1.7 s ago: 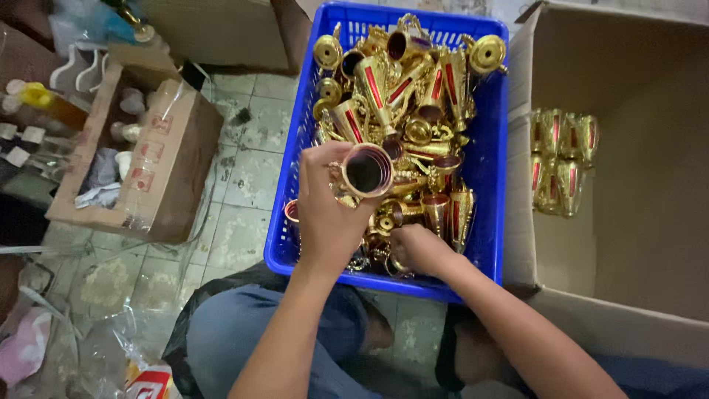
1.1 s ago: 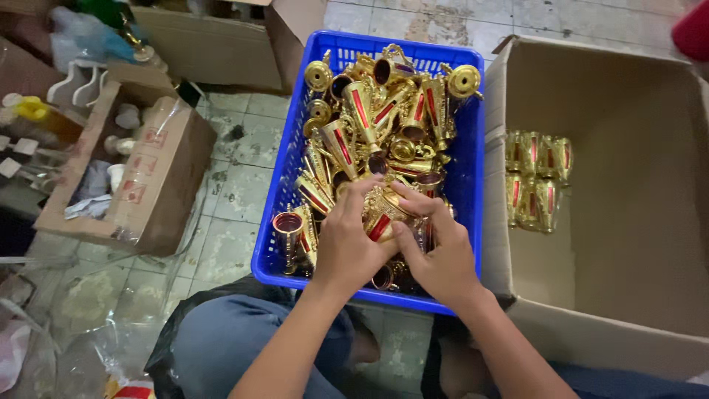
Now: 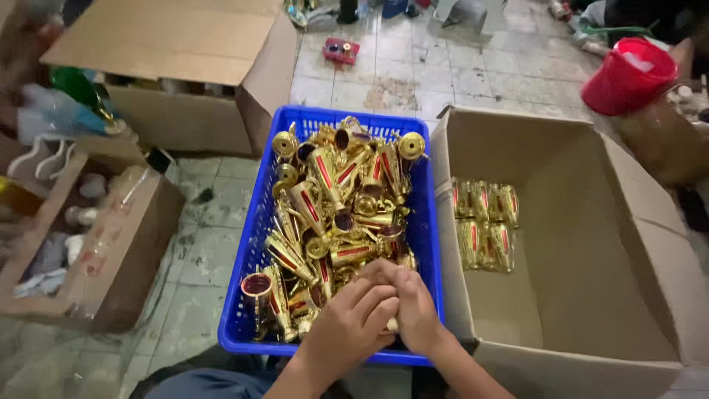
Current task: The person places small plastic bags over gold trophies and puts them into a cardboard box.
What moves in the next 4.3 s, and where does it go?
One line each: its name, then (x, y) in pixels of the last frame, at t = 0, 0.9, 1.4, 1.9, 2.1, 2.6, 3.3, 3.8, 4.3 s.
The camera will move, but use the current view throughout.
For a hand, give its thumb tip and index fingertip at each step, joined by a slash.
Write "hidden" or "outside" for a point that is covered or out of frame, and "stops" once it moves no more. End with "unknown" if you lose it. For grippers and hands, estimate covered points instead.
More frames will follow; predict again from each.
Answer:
gold trophy with red stripe: (388, 316) hidden hidden (517, 318) (513, 318) (477, 350) (469, 343) (469, 348) (472, 335)
small clear plastic bag: hidden hidden hidden outside (140, 388) (404, 274) (416, 314) (414, 315) (409, 311)
left hand: (397, 314)/(399, 303) outside outside outside outside (395, 275)/(382, 243) (396, 314)/(416, 301) (403, 302)/(402, 296) (393, 274)/(376, 265)

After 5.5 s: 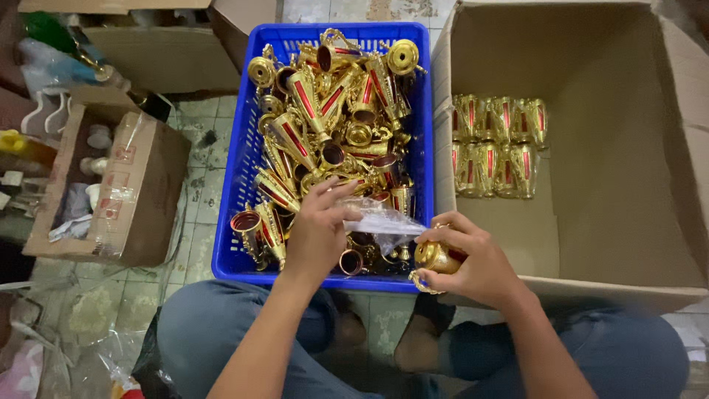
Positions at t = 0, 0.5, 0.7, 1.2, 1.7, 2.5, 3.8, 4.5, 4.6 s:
gold trophy with red stripe: (438, 260) (431, 267) (439, 259) (464, 233) (408, 233) (387, 224) (393, 275) (379, 273) (379, 275)
small clear plastic bag: (382, 223) (376, 220) (377, 219) (391, 230) (378, 220) (370, 213) (410, 267) (404, 261) (404, 262)
left hand: (341, 217)/(360, 220) (341, 226)/(352, 215) (336, 233)/(350, 222) (360, 260)/(367, 208) (374, 257)/(369, 199) (359, 243)/(374, 204) (399, 272)/(390, 234) (389, 233)/(381, 238) (392, 233)/(384, 237)
right hand: (419, 276)/(421, 244) (412, 283)/(414, 252) (420, 275)/(422, 244) (492, 231)/(503, 192) (389, 253)/(419, 224) (386, 244)/(388, 216) (387, 278)/(384, 236) (436, 264)/(422, 237) (428, 270)/(427, 260)

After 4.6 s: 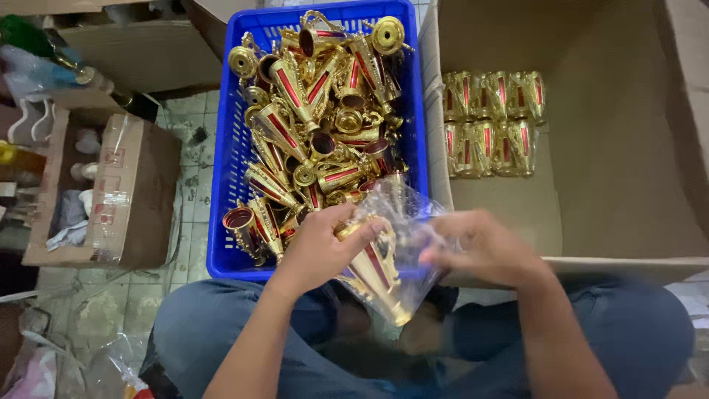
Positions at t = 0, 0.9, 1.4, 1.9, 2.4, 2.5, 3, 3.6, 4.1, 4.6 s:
gold trophy with red stripe: (371, 266) (388, 294) (380, 288) (386, 284) (416, 276) (411, 269) (390, 252) (354, 279) (369, 240) (416, 218)
small clear plastic bag: (397, 250) (429, 282) (412, 273) (408, 265) (420, 260) (418, 254) (395, 239) (360, 258) (373, 234) (402, 214)
left hand: (382, 222)/(375, 226) (413, 261)/(393, 259) (401, 248)/(376, 261) (401, 236)/(367, 258) (417, 243)/(395, 260) (403, 230)/(396, 252) (342, 207)/(356, 207) (324, 191)/(337, 212) (334, 205)/(340, 217) (320, 196)/(324, 160)
right hand: (421, 257)/(421, 246) (437, 205)/(433, 202) (440, 216)/(440, 176) (414, 233)/(413, 207) (426, 248)/(421, 203) (435, 257)/(433, 228) (460, 223)/(451, 223) (401, 224)/(378, 219) (436, 237)/(408, 219) (443, 234)/(436, 221)

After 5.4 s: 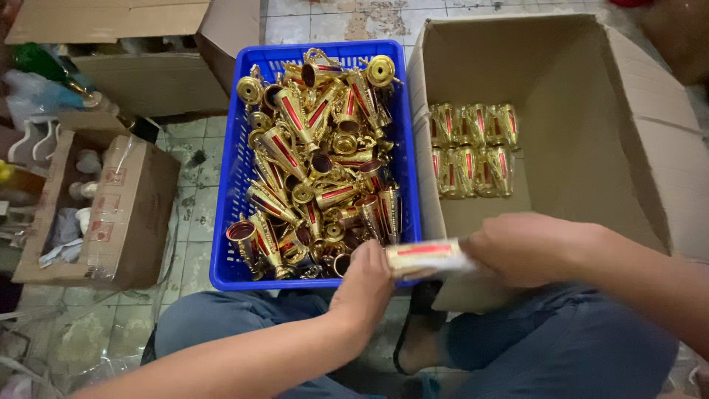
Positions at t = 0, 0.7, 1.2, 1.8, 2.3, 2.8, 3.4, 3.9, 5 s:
gold trophy with red stripe: (424, 257) (378, 304) (395, 279) (386, 292) (410, 283) (392, 266) (403, 240) (398, 242) (413, 235)
small clear plastic bag: (427, 257) (382, 304) (398, 279) (388, 292) (410, 281) (394, 263) (406, 234) (399, 239) (416, 230)
left hand: (371, 277)/(369, 273) (413, 258)/(404, 272) (427, 255)/(428, 275) (402, 272)/(409, 299) (404, 260)/(401, 288) (412, 235)/(401, 257) (407, 222)/(404, 217) (411, 230)/(399, 222) (412, 219)/(425, 214)
right hand: (480, 263)/(488, 260) (418, 290)/(424, 311) (423, 247)/(441, 279) (404, 254)/(412, 267) (405, 237)/(410, 245) (411, 229)/(412, 235) (412, 232)/(419, 213) (417, 219)/(400, 205) (424, 212)/(429, 208)

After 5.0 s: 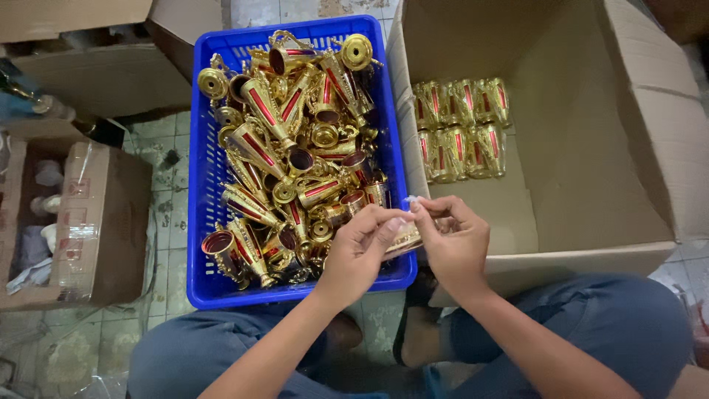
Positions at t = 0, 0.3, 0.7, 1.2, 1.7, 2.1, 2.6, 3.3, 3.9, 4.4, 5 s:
gold trophy with red stripe: (401, 237) (393, 236) (388, 239) (385, 225) (377, 232) (370, 241) (376, 231) (377, 247) (376, 230) (366, 255) (372, 212)
small clear plastic bag: (403, 232) (394, 232) (389, 236) (385, 224) (378, 230) (375, 237) (376, 231) (378, 246) (378, 230) (372, 251) (374, 210)
left hand: (398, 222)/(412, 216) (401, 224)/(376, 185) (393, 225)/(391, 225) (394, 229)/(379, 238) (389, 238)/(369, 246) (395, 227)/(380, 240) (385, 224)/(375, 239) (387, 232)/(377, 248) (380, 228)/(366, 242) (394, 241)/(376, 251) (382, 225)/(364, 243)
right hand: (412, 209)/(417, 205) (402, 220)/(400, 218) (399, 230)/(416, 223) (393, 230)/(395, 228) (391, 231)/(384, 231) (397, 235)/(392, 236) (389, 244)/(383, 235) (391, 246)/(386, 240) (399, 237)/(406, 237) (403, 255)/(409, 259) (413, 213)/(416, 229)

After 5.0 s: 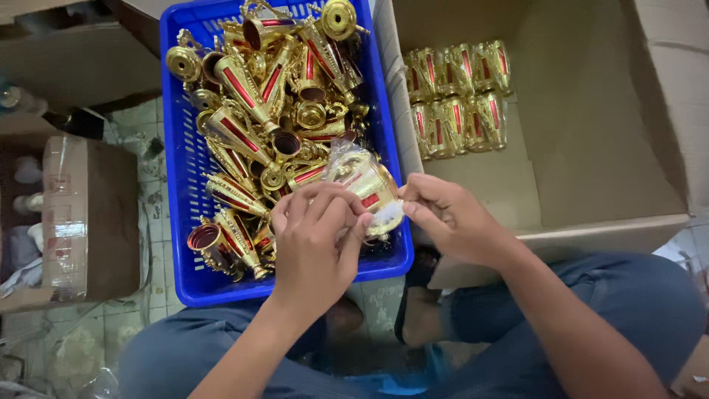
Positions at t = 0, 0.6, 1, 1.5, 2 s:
gold trophy with red stripe: (360, 202) (359, 209) (374, 216) (381, 211) (381, 204)
small clear plastic bag: (362, 199) (362, 205) (378, 215) (384, 210) (383, 203)
left hand: (371, 216)/(353, 237) (387, 234)/(375, 247) (375, 231)/(354, 241) (385, 233)/(362, 248) (395, 239)/(369, 248)
right hand: (405, 200)/(409, 217) (414, 205)/(418, 219) (419, 209)/(423, 228) (431, 195)/(438, 219) (425, 186)/(430, 202)

